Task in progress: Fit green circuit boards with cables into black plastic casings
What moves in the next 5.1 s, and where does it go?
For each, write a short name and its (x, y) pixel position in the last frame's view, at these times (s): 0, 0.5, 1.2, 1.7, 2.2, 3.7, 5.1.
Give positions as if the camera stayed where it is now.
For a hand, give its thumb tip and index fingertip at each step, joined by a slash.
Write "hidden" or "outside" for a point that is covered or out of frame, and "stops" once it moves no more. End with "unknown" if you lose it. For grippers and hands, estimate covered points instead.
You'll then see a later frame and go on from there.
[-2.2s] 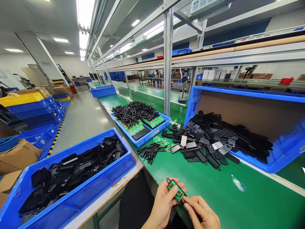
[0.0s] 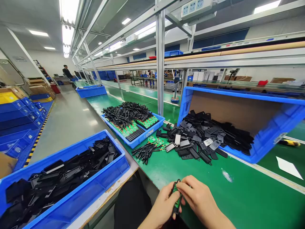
green circuit board with cable: (176, 198) (178, 201) (175, 186) (183, 191) (183, 194) (177, 187) hidden
black plastic casing with loop: (176, 198) (177, 201) (174, 187) (182, 192) (182, 194) (178, 186) hidden
left hand: (182, 191)/(184, 190) (181, 193)/(186, 193) (179, 187)/(179, 177) (189, 205)/(187, 179) (189, 206)/(185, 182) (187, 208)/(187, 188) unknown
right hand: (181, 189)/(177, 190) (181, 188)/(181, 193) (210, 170)/(210, 175) (200, 181)/(201, 187) (200, 180)/(200, 185) (193, 176)/(191, 174) unknown

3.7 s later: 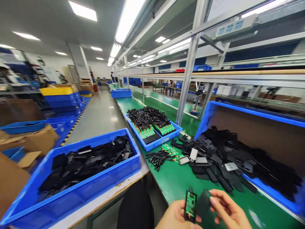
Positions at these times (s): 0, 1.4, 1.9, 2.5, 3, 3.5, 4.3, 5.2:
black plastic casing with loop: (190, 207) hidden hidden hidden outside stops
flat black plastic cover: (203, 205) hidden hidden hidden outside stops
green circuit board with cable: hidden hidden hidden hidden (167, 145) (221, 193) (206, 199) (197, 207)
black plastic casing with loop: hidden hidden hidden hidden (186, 160) (184, 160) (195, 202) (195, 207)

